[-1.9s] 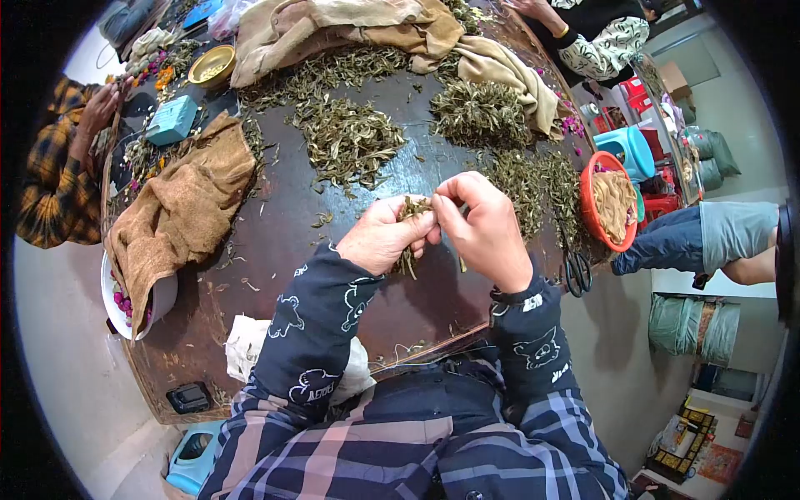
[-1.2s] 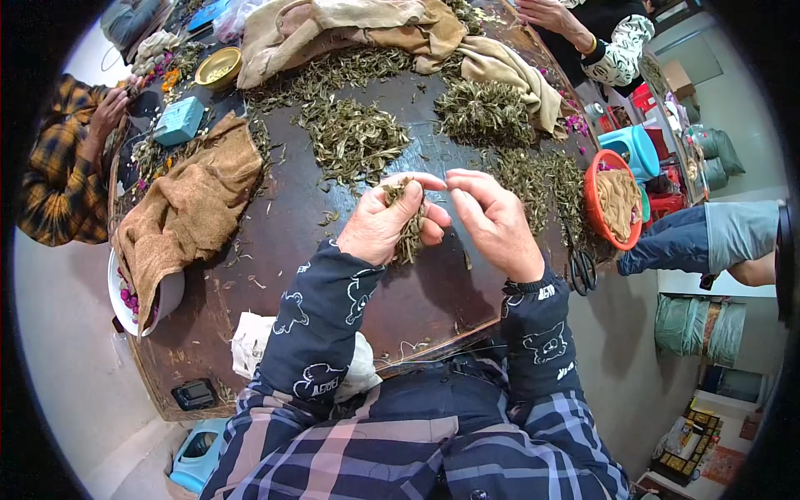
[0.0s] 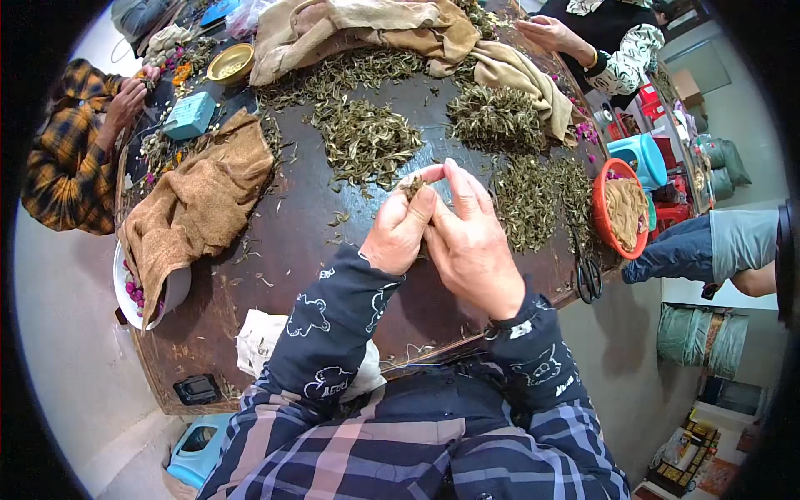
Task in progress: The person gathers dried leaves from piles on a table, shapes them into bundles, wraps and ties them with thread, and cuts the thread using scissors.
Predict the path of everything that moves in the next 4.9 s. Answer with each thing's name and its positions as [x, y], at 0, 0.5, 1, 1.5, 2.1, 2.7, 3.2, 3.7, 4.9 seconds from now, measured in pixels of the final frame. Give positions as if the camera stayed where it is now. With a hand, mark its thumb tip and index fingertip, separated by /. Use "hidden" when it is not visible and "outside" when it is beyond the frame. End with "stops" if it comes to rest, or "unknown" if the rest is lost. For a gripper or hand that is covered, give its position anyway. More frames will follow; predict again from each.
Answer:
bundle of dried leaves: [414, 203] [451, 216] [459, 201] [408, 214] [412, 211] [415, 211] [412, 208] [408, 206] [432, 202]
left hand: [434, 196]/[444, 173] [457, 223]/[459, 170] [454, 219]/[454, 210] [394, 172]/[412, 191] [401, 173]/[420, 191] [401, 172]/[422, 190] [399, 172]/[420, 189] [395, 170]/[415, 186] [417, 185]/[431, 195]
right hand: [435, 216]/[436, 197] [442, 225]/[454, 211] [470, 213]/[478, 205] [537, 237]/[541, 233] [503, 221]/[515, 215] [516, 200]/[520, 203] [490, 192]/[497, 194] [501, 165]/[505, 168] [443, 203]/[439, 190]

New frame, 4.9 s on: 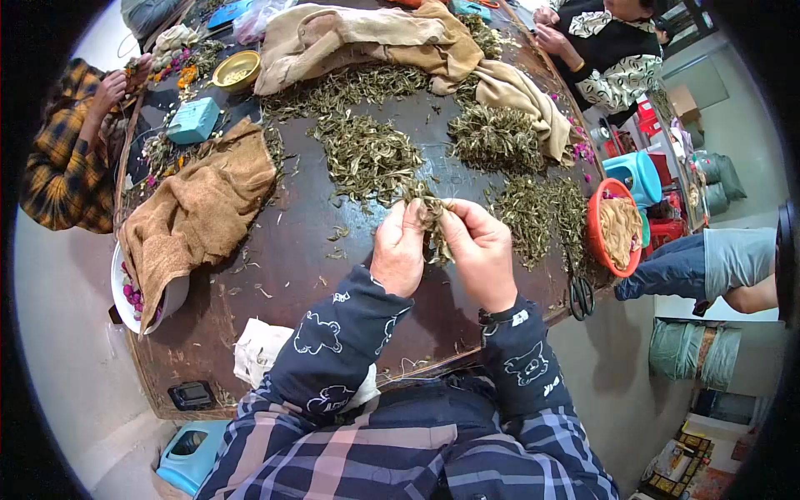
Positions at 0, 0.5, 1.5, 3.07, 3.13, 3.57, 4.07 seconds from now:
bundle of dried leaves: [431, 222] [422, 202] [477, 262] [422, 234] [423, 235] [423, 233] hidden
left hand: [417, 206]/[431, 215] [423, 207]/[439, 218] [476, 277]/[467, 289] [406, 200]/[422, 224] stops
right hand: [443, 224]/[439, 211] [434, 243]/[436, 212] [472, 265]/[470, 264] [536, 250]/[542, 247] [539, 250]/[545, 247] [540, 246]/[548, 241] [546, 252]/[550, 247]

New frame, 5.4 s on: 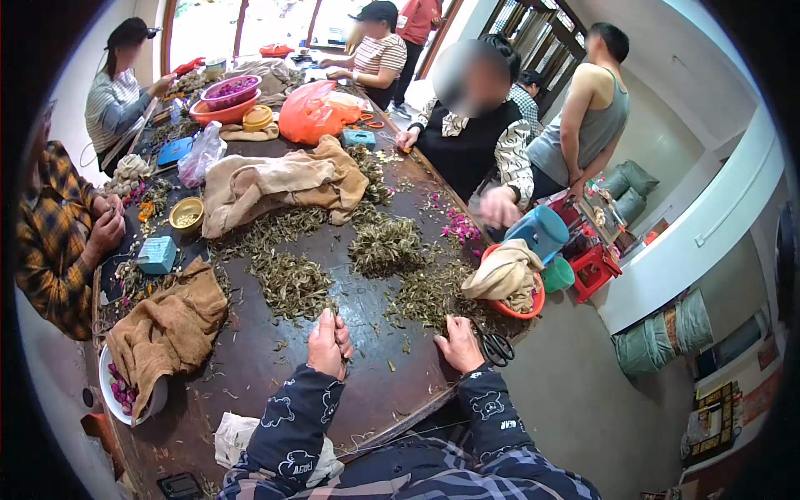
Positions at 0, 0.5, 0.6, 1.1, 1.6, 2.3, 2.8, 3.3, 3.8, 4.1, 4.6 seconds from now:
bundle of dried leaves: hidden hidden [334, 327] [334, 326] [339, 320] [343, 314] [346, 321] [369, 326] [382, 339] [377, 333] [360, 322]
right hand: [442, 331]/[446, 322] [447, 330]/[448, 324] [446, 330]/[448, 324] [445, 318]/[445, 313] [391, 308]/[387, 307] [356, 336]/[351, 322] [377, 329]/[371, 320] [413, 305]/[413, 304] [393, 323]/[395, 322] [390, 319]/[389, 314] [427, 312]/[430, 315]

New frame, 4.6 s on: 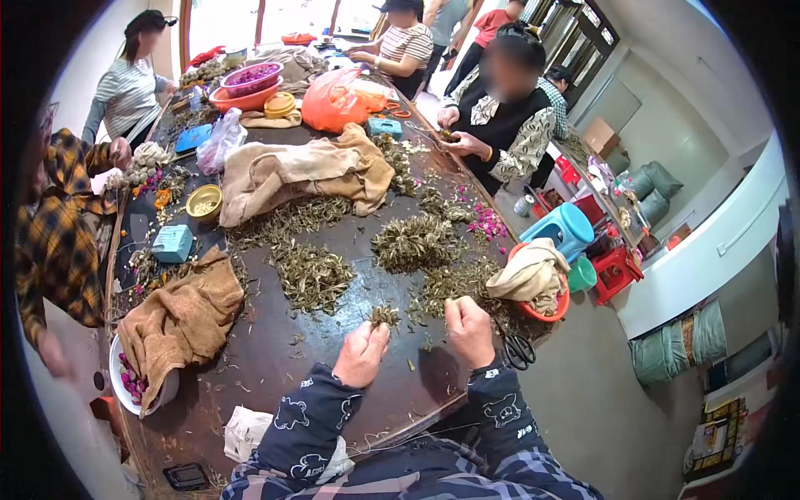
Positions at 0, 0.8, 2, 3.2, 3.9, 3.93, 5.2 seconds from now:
bundle of dried leaves: [381, 320] [383, 322] [333, 366] [396, 435] [328, 366] [329, 365] [361, 363]
white thread: [394, 436] [394, 436] hidden [408, 453] [442, 373] [442, 371] [419, 388]
left hand: [385, 334]/[382, 342] [383, 326]/[385, 343] [319, 350]/[331, 374] [397, 433]/[394, 452] [315, 344]/[331, 366] [316, 343]/[333, 365] [368, 373]/[361, 382]
right hand: [451, 312]/[454, 315] [453, 318]/[457, 315] [470, 412]/[468, 412] [425, 448]/[426, 451] [553, 368]/[549, 372] [552, 367]/[549, 371] [420, 317]/[421, 317]

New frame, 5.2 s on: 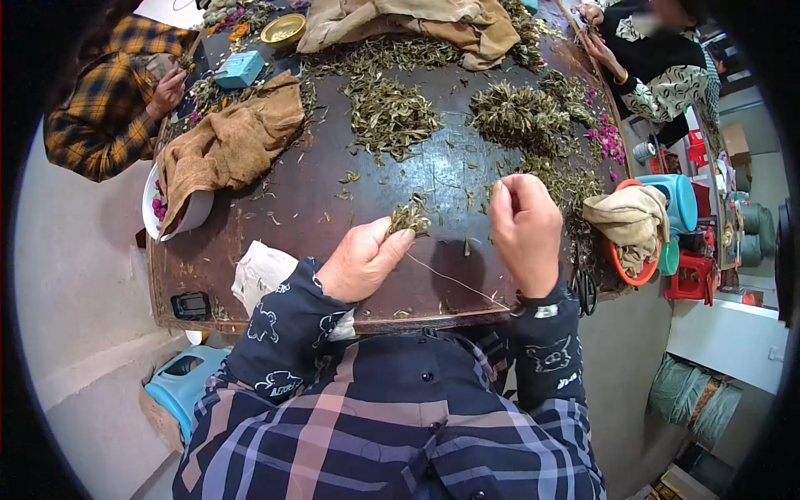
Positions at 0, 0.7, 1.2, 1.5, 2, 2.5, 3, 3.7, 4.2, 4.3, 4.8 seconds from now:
bundle of dried leaves: [405, 225] [410, 228] [414, 231] [403, 223] [392, 212] [404, 248] [406, 245] [406, 233] [413, 259] [417, 259] [444, 298]
white thread: [460, 282] [460, 285] [427, 269] [452, 284] [405, 248] [460, 286] [465, 250] [412, 277] [442, 295] [448, 291] [463, 334]
left hand: [408, 241]/[396, 249] [408, 247]/[392, 248] [411, 246]/[394, 245] [405, 234]/[392, 245] [390, 211]/[395, 238] [404, 220]/[411, 250] [412, 254]/[414, 266] [406, 240]/[408, 259] [416, 242]/[423, 274] [418, 248]/[425, 281] [442, 284]/[436, 318]
right hand: [497, 197]/[499, 197] [498, 202]/[500, 197] [436, 224]/[437, 227] [514, 196]/[516, 205] [413, 271]/[402, 260] [438, 249]/[442, 251] [481, 246]/[477, 225] [428, 293]/[423, 290] [452, 252]/[452, 252] [451, 260]/[450, 240] [439, 313]/[428, 292]

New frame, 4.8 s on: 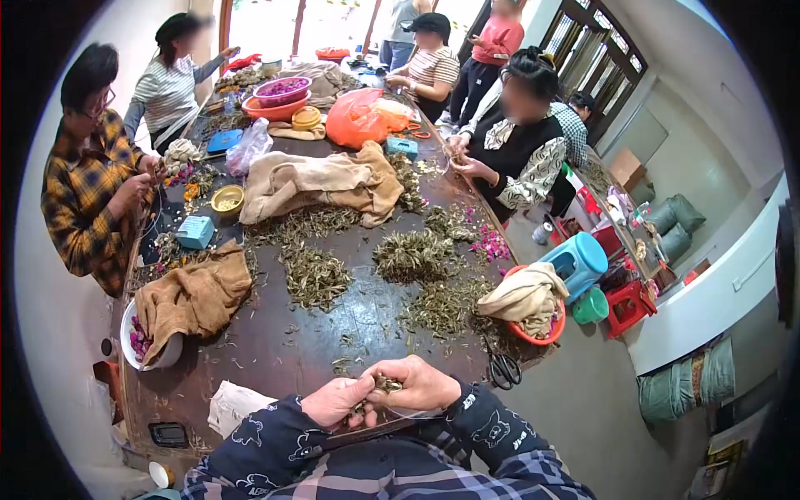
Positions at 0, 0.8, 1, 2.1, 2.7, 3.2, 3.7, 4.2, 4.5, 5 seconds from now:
bundle of dried leaves: [375, 390] [384, 366] [381, 366] [356, 350] [353, 342] [377, 371] [400, 412] [385, 398] [354, 334] [365, 349]
white thread: [398, 412] [392, 408] [392, 407] [362, 381] [353, 377] [364, 374] [385, 398] [361, 376] [347, 363] [353, 369]
left hand: [371, 382]/[375, 408] [376, 382]/[368, 382] [375, 384]/[369, 386] [351, 368]/[346, 370] [349, 370]/[347, 367] [365, 394]/[363, 390] [374, 421]/[375, 419] [366, 397]/[360, 394] [350, 366]/[345, 364] [359, 370]/[355, 368]
right hand: [374, 399]/[362, 387] [382, 370]/[379, 366] [380, 365]/[378, 362] [377, 386]/[380, 388] [376, 390]/[378, 392] [388, 385]/[380, 380] [387, 388]/[376, 387] [384, 381]/[373, 380] [382, 390]/[372, 388] [385, 384]/[366, 381]

